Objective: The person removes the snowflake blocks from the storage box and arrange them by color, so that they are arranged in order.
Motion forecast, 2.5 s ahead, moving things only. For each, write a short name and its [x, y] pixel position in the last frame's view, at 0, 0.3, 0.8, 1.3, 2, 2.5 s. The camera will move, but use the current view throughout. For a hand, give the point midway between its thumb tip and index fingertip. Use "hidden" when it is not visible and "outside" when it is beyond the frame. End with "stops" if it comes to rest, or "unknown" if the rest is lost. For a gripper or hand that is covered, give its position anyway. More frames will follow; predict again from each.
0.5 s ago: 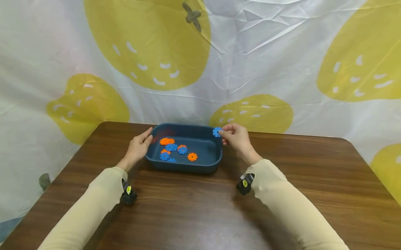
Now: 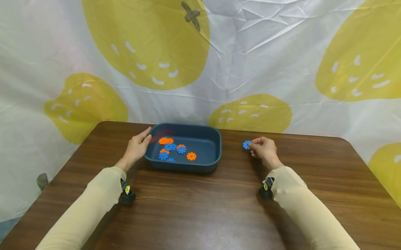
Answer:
blue snowflake block: [247, 144] [254, 147] [259, 148] stops
right hand: [250, 143] [256, 145] [260, 148] [261, 147] [205, 131] [185, 145]

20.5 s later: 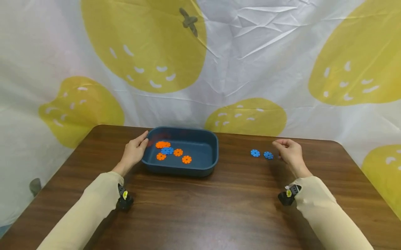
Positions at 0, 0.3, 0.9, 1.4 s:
right hand: [272, 142] [242, 136] [188, 141] unknown

